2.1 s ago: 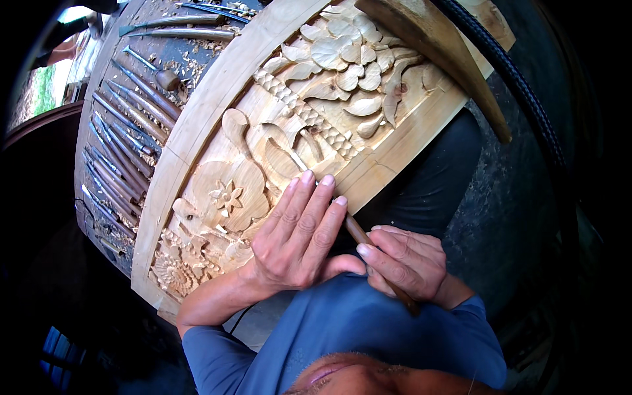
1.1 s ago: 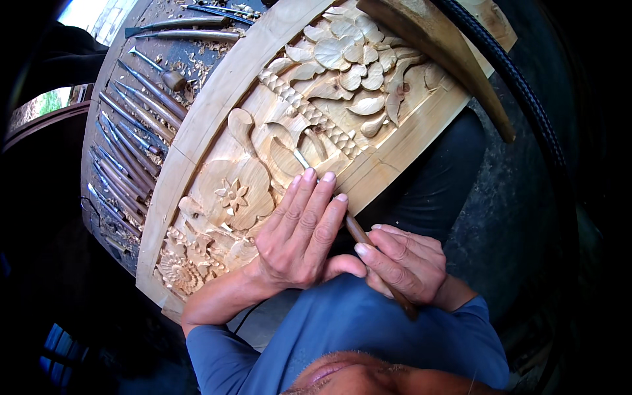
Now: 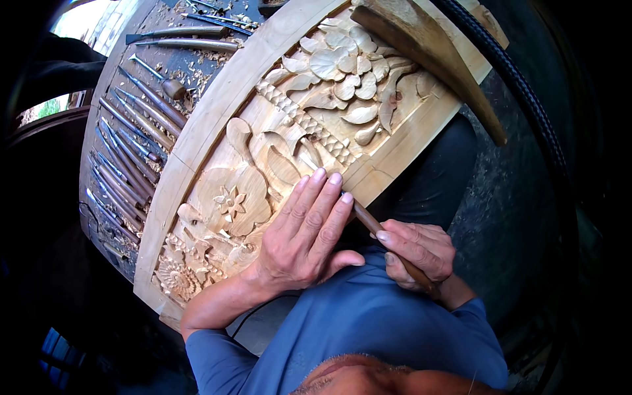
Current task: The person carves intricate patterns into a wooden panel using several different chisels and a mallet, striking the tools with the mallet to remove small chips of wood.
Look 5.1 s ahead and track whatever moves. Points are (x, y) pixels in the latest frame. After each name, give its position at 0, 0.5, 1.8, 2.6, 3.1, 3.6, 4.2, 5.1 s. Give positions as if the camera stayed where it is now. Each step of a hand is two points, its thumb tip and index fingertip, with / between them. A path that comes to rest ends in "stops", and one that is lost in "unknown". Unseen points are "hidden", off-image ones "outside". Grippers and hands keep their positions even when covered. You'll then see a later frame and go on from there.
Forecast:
narrow chisel with long brown wooden handle: (364, 216) (368, 205) (447, 154) (411, 91) (405, 93) (416, 105) (288, 34) (165, 69)
left hand: (363, 255)/(346, 192) (363, 248)/(346, 182) (363, 272)/(353, 248) (364, 258)/(356, 244) (360, 260)/(351, 247) (355, 265)/(350, 250) (362, 245)/(357, 233) (361, 237)/(360, 228)
right hand: (386, 247)/(380, 234) (390, 234)/(383, 219) (418, 223)/(431, 195) (407, 132)/(407, 117) (402, 132)/(401, 115) (406, 153)/(408, 129) (314, 68)/(282, 48) (181, 60)/(190, 58)

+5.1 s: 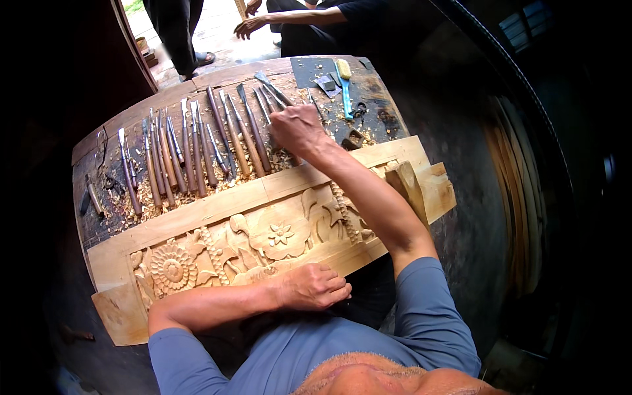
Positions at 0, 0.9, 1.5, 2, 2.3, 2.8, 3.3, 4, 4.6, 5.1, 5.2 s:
narrow chisel with long brown wooden handle: (269, 118) (287, 128) stops
fishtail chisel with short bulbous handle: (271, 105) (391, 138) (390, 141) (371, 203) (364, 223) (355, 216) (357, 217) (355, 218) (376, 198) (387, 198) (383, 193)
wooden mallet with tapered handle: (412, 194) (412, 194) (412, 194) (412, 194) (412, 194) (412, 194) (412, 194) (412, 194) (412, 194) (415, 182) (418, 176)
left hand: (343, 294)/(345, 287) (342, 296)/(346, 286) (343, 295)/(348, 285) (386, 257)/(380, 216) (385, 257)/(367, 223) (386, 254)/(360, 232) (381, 229)/(355, 237) (381, 235)/(355, 238) (403, 236)/(392, 185) (389, 211)/(392, 201) (386, 204)/(390, 192)
right hand: (280, 123)/(285, 127) (405, 139)/(396, 137) (398, 135)/(390, 136) (381, 236)/(381, 222) (365, 247)/(365, 235) (360, 246)/(362, 233) (363, 249)/(360, 241) (361, 252)/(357, 242) (395, 214)/(395, 199) (416, 200)/(420, 175) (421, 191)/(425, 170)

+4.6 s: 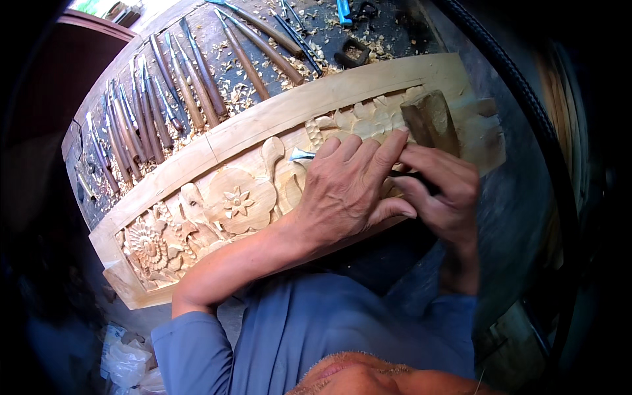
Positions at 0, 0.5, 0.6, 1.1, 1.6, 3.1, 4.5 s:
fishtail chisel with short bulbous handle: (360, 161) (384, 156) (378, 147) (343, 187) (320, 191) (309, 192) (320, 189)
wooden mallet with tapered handle: (437, 131) (445, 123) (451, 115) (457, 119) stops
left hand: (410, 215)/(400, 131) (397, 168)/(401, 154) (393, 157)/(400, 139) (386, 206)/(372, 146) (337, 253)/(308, 176) (333, 249)/(302, 173) (341, 243)/(309, 168)
right hand: (403, 177)/(404, 154) (445, 148)/(454, 114) (455, 137)/(462, 108) (359, 211)/(349, 187) (338, 234)/(331, 199) (316, 229)/(319, 201) (329, 225)/(328, 194)

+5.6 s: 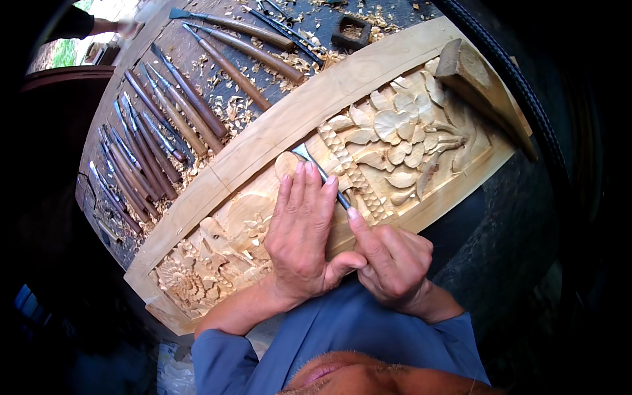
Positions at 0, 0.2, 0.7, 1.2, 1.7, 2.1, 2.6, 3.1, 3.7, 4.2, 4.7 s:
fishtail chisel with short bulbous handle: (343, 200) (345, 197) (348, 202) (338, 205) (339, 204) (340, 202) (345, 197) (358, 203) (362, 196) (363, 192) (364, 187)
left hand: (373, 260)/(327, 177) (374, 255)/(331, 174) (373, 260)/(331, 183) (368, 261)/(327, 185) (365, 265)/(328, 185) (366, 265)/(329, 180) (371, 257)/(334, 177) (368, 265)/(343, 199) (376, 256)/(351, 182) (377, 257)/(347, 176) (379, 252)/(347, 172)
right hand: (355, 243)/(353, 209) (351, 237)/(353, 204) (363, 237)/(360, 212) (345, 246)/(346, 215) (346, 245)/(349, 215) (353, 246)/(352, 213) (345, 237)/(352, 205) (383, 238)/(371, 213) (381, 229)/(370, 205) (385, 223)/(370, 201) (390, 218)/(374, 197)

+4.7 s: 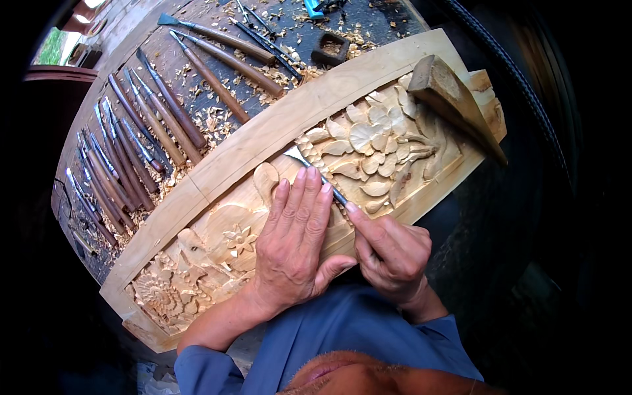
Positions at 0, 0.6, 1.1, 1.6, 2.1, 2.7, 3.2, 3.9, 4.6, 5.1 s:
fishtail chisel with short bulbous handle: (340, 197) (337, 193) (376, 196) (368, 209) (358, 209) (353, 248) (369, 247) (372, 218) (366, 229) (360, 214)
left hand: (357, 259)/(324, 183) (360, 256)/(324, 180) (360, 273)/(346, 219) (357, 263)/(349, 224) (356, 258)/(346, 214) (338, 245)/(343, 213) (358, 252)/(350, 198) (349, 238)/(347, 184) (340, 234)/(346, 203) (356, 241)/(375, 210)
right hand: (366, 226)/(351, 207) (358, 222)/(347, 198) (396, 227)/(392, 210) (382, 234)/(378, 217) (376, 233)/(368, 216) (386, 282)/(373, 266) (370, 302)/(396, 241) (367, 249)/(385, 221) (399, 280)/(384, 231) (416, 222)/(383, 219)

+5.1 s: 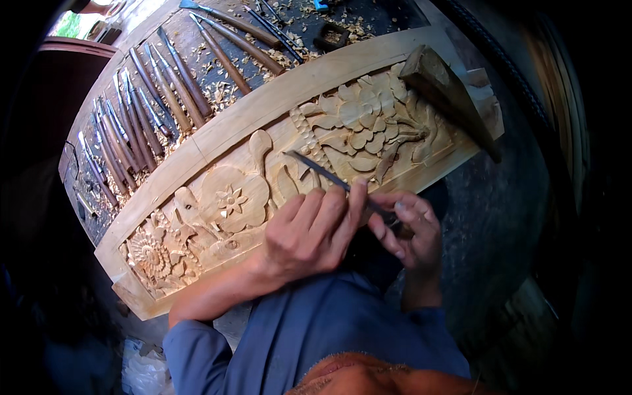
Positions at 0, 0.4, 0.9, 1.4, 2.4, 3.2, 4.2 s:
fishtail chisel with short bulbous handle: (347, 187) (363, 94) (265, 71) (261, 75) (255, 76) stops
left hand: (341, 212)/(360, 180) (340, 117)/(333, 109) (260, 86)/(274, 80) (258, 90)/(269, 83) (254, 91)/(264, 85) (256, 94)/(265, 88) (259, 92)/(265, 92)
right hand: (402, 201)/(370, 196) (367, 28)/(339, 18) outside/(210, 1) (235, 4)/(228, 7) (240, 6)/(236, 3) (239, 8)/(236, 2) (235, 15)/(235, 6)

